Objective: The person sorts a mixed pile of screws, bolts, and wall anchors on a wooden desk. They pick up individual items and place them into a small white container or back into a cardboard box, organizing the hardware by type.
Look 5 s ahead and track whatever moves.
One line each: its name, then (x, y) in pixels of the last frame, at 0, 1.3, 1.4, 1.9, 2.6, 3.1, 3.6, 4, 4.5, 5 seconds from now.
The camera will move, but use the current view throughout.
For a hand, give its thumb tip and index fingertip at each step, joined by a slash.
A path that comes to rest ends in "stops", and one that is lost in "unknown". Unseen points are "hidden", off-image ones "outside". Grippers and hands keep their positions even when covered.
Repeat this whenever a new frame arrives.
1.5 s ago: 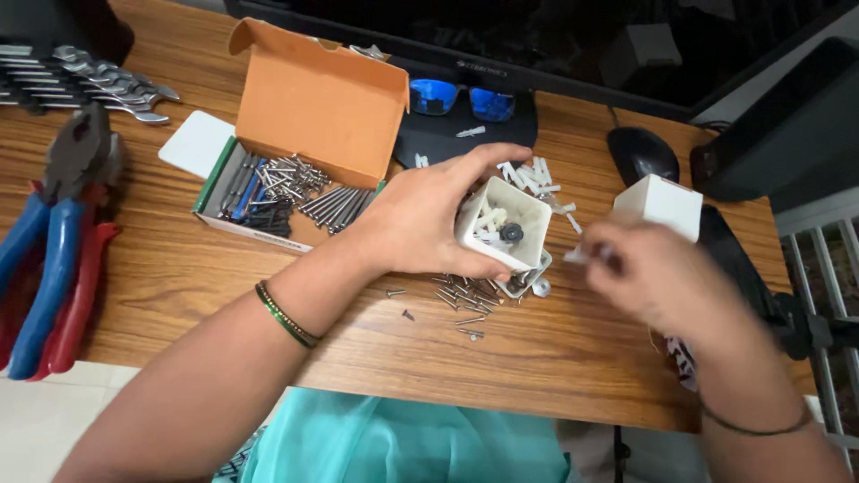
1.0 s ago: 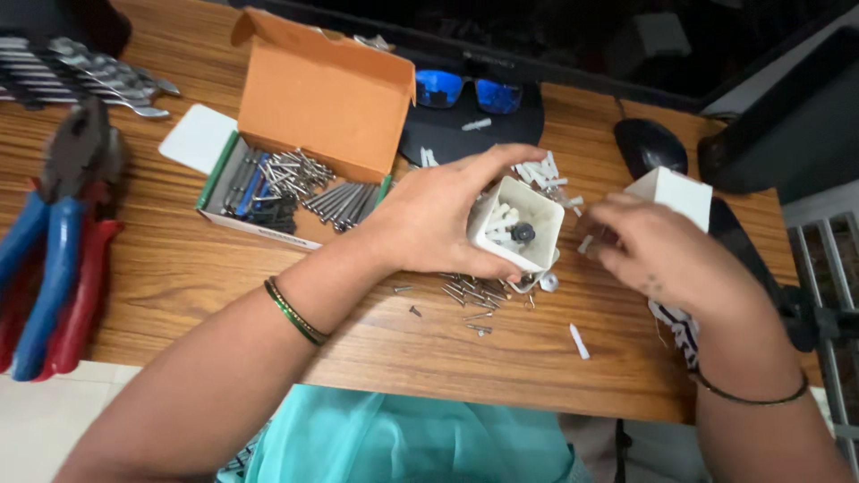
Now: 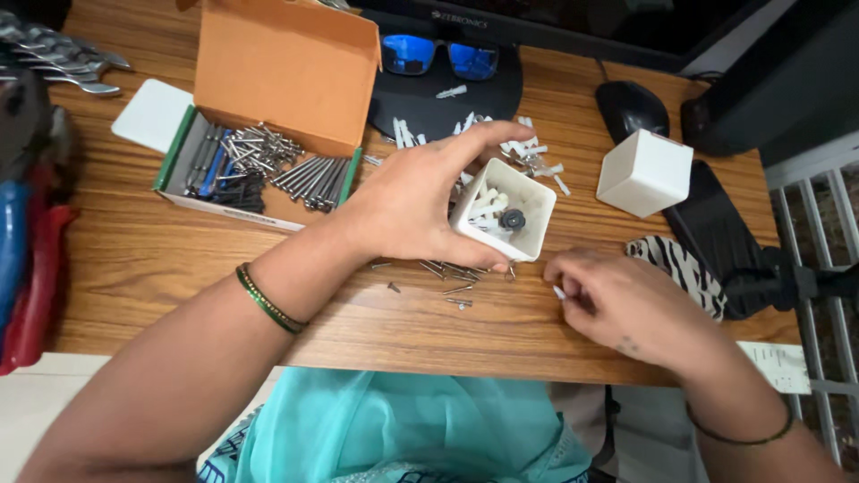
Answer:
small white open container: (505, 212) (481, 149) (482, 150) (486, 170) (485, 160) (486, 164) (480, 155) (469, 142) (472, 146) (453, 115)
bunch of white wall anchors: (529, 156) (551, 137) (560, 115) (486, 167) hidden hidden hidden hidden hidden hidden
white wall anchor: hidden hidden hidden hidden (537, 155) (545, 115) hidden hidden hidden hidden
left hand: (501, 274)/(525, 130) (496, 201)/(475, 64) (495, 205)/(478, 64) (495, 228)/(494, 84) (494, 217)/(485, 75) (493, 220)/(490, 81) (491, 210)/(482, 70) (486, 193)/(463, 62) (485, 203)/(467, 64) (479, 165)/(426, 42)
right hand: (562, 308)/(552, 277) (559, 150)/(556, 126) (564, 132)/(558, 110) (518, 155)/(514, 138) (542, 167)/(541, 151) (534, 129)/(536, 110) (528, 129)/(523, 117) (521, 164)/(522, 147) (550, 97)/(548, 75) (513, 153)/(503, 130)

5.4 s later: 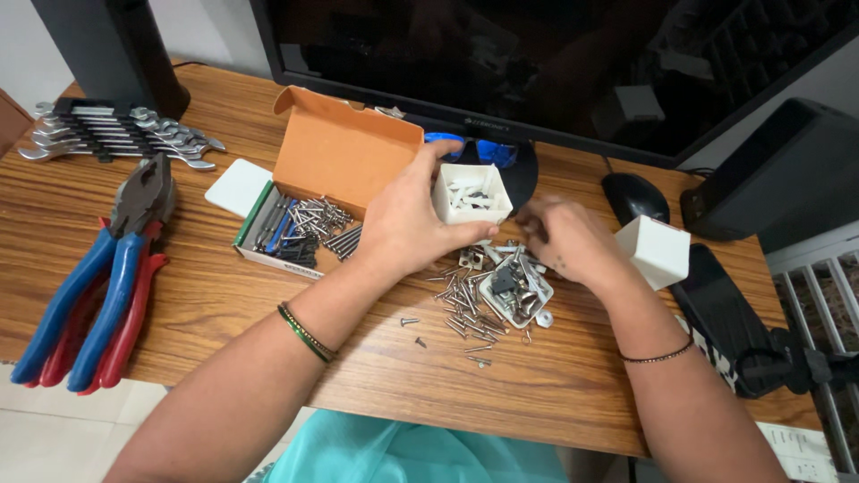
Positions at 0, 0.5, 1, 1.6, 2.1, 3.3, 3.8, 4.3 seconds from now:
small white open container: (471, 196) (469, 191) (479, 204) (475, 196) (524, 262) (604, 385) (600, 383) (592, 377)
white wall anchor: hidden hidden hidden hidden hidden (583, 292) (585, 299) (610, 304)
left hand: (492, 233)/(452, 141) (489, 229)/(449, 138) (497, 248)/(469, 148) (493, 239)/(461, 143) (531, 312)/(525, 199) (613, 436)/(598, 339) (604, 436)/(583, 341) (602, 437)/(595, 364)
right hand: (534, 239)/(525, 221) (542, 247)/(508, 223) (528, 181)/(528, 169) (527, 198)/(525, 190) (585, 265)/(570, 237) (598, 287)/(602, 274) (597, 307)/(589, 291) (620, 323)/(616, 307)

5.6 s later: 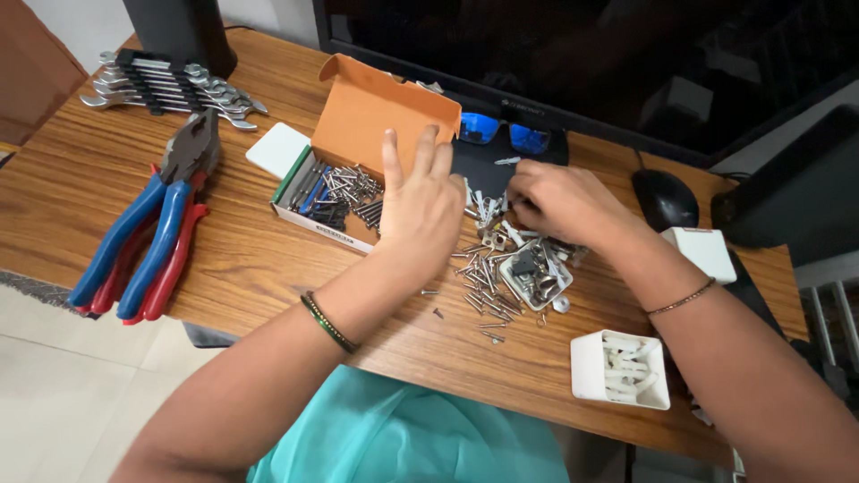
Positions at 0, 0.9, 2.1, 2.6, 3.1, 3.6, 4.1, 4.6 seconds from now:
small white open container: (620, 369) (620, 369) (620, 369) (620, 369) (620, 369) (622, 376) (618, 339) (605, 341)
white wall anchor: hidden hidden (505, 212) (577, 229) (661, 346) hidden hidden hidden
few white wall anchors: hidden hidden (487, 200) (508, 217) (629, 321) hidden hidden hidden
left hand: (449, 198)/(441, 188) (476, 206)/(479, 190) (493, 208)/(489, 191) (509, 227)/(513, 208) (637, 334)/(656, 307) (549, 281)/(569, 256) (526, 223)/(528, 218) (509, 228)/(526, 220)
right hand: (520, 209)/(521, 202) (587, 234)/(579, 224) (509, 222)/(509, 208) (582, 242)/(579, 235) (658, 357)/(664, 344) (631, 382)/(643, 369) (631, 337)/(637, 327) (557, 275)/(546, 253)

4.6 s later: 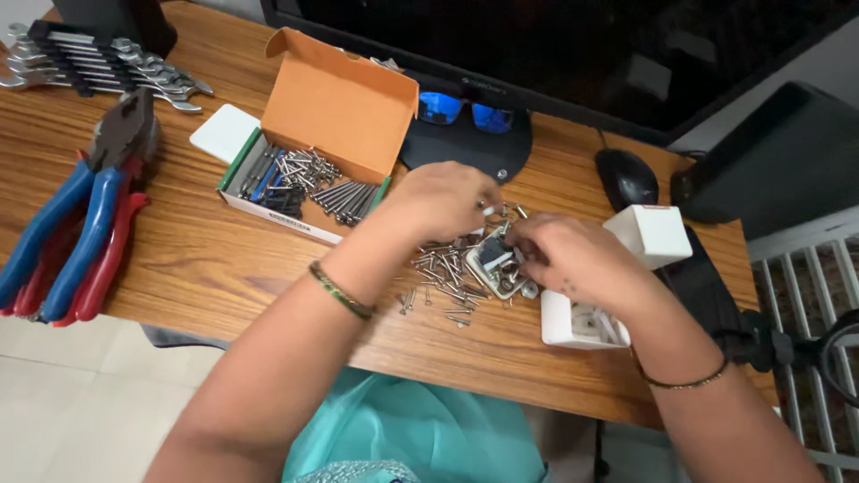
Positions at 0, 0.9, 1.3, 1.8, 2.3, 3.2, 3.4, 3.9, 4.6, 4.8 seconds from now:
left hand: (476, 217)/(494, 207) (479, 224)/(476, 222) (446, 183)/(439, 181) (461, 200)/(455, 200) (486, 219)/(487, 212) (499, 220)/(500, 211) (501, 221)/(500, 211) (512, 223)/(514, 216) (633, 316)/(626, 297) (614, 265)/(612, 254)
right hand: (526, 262)/(515, 240) (499, 273)/(518, 256) (504, 261)/(517, 246) (506, 255)/(509, 249) (500, 262)/(515, 261) (504, 280)/(497, 251) (505, 262)/(502, 252) (612, 310)/(588, 293) (640, 302)/(636, 291) (607, 333)/(621, 298)

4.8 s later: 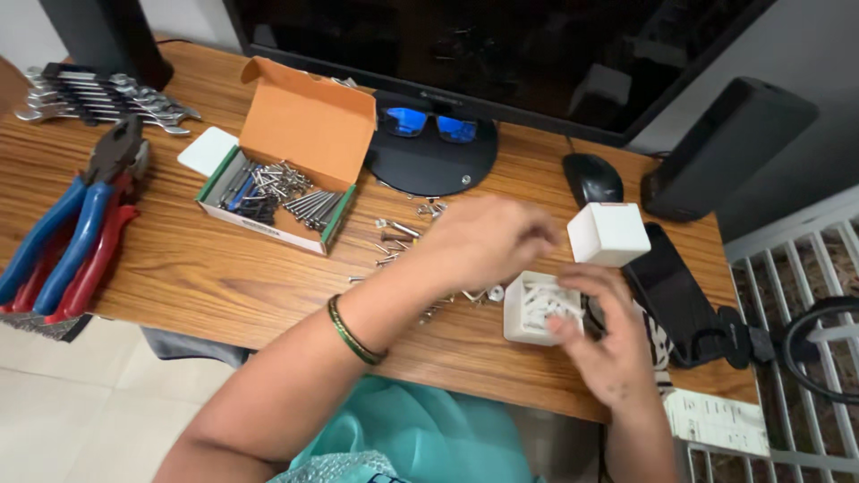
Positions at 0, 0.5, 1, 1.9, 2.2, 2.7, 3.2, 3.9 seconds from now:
small white open container: (542, 309) (555, 295) (557, 296) (549, 285) stops
orange cardboard box of screws: (289, 161) (289, 161) (289, 161) (292, 156) (264, 162) (232, 147) (255, 162) (261, 162)
left hand: (546, 250)/(548, 242) (504, 241)/(504, 217) (569, 253)/(564, 235) (325, 234)/(255, 150) (288, 240)/(220, 159) (242, 232)/(155, 122) (262, 249)/(182, 142) (273, 252)/(198, 143)
right hand: (552, 318)/(563, 284) (528, 315)/(571, 264) (531, 315)/(604, 254) (426, 325)/(456, 271) (385, 297)/(385, 261) (308, 188)/(310, 157) (328, 202)/(323, 171) (368, 224)/(366, 195)

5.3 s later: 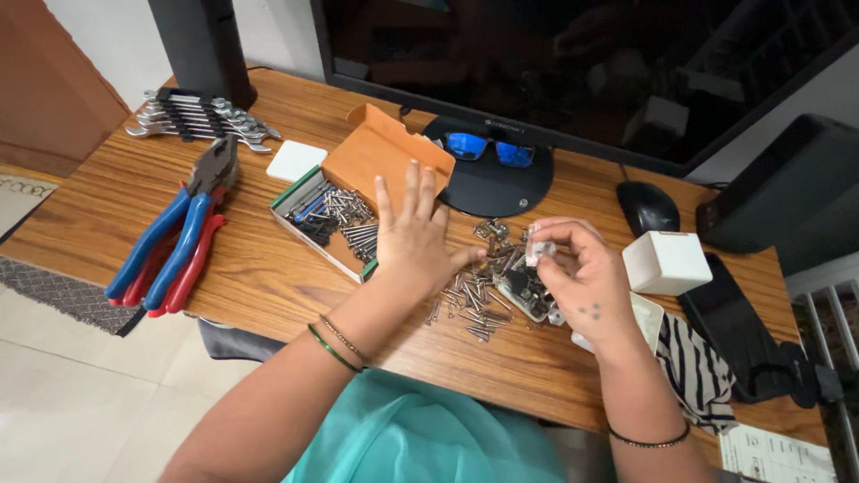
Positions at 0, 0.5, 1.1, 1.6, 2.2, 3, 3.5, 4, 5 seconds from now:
small white open container: (636, 322) (636, 322) (636, 322) (636, 322) (637, 334) (625, 329) (622, 334) (631, 343) (606, 359)
small clear packet of hardware: (540, 251) (534, 250) (533, 251) (632, 277) (640, 323) (633, 319) (633, 319) (633, 319) hidden
left hand: (485, 254)/(440, 198) (487, 256)/(440, 193) (484, 255)/(441, 199) (554, 295)/(549, 263) (643, 381)/(638, 292) (558, 327)/(523, 247) (549, 336)/(515, 262) (560, 327)/(519, 264) (538, 316)/(520, 284)
right hand: (542, 259)/(536, 241) (538, 258)/(531, 240) (536, 258)/(529, 240) (636, 291)/(630, 267) (648, 342)/(652, 304) (629, 330)/(650, 297) (631, 332)/(653, 305) (643, 339)/(675, 319) (563, 286)/(543, 272)

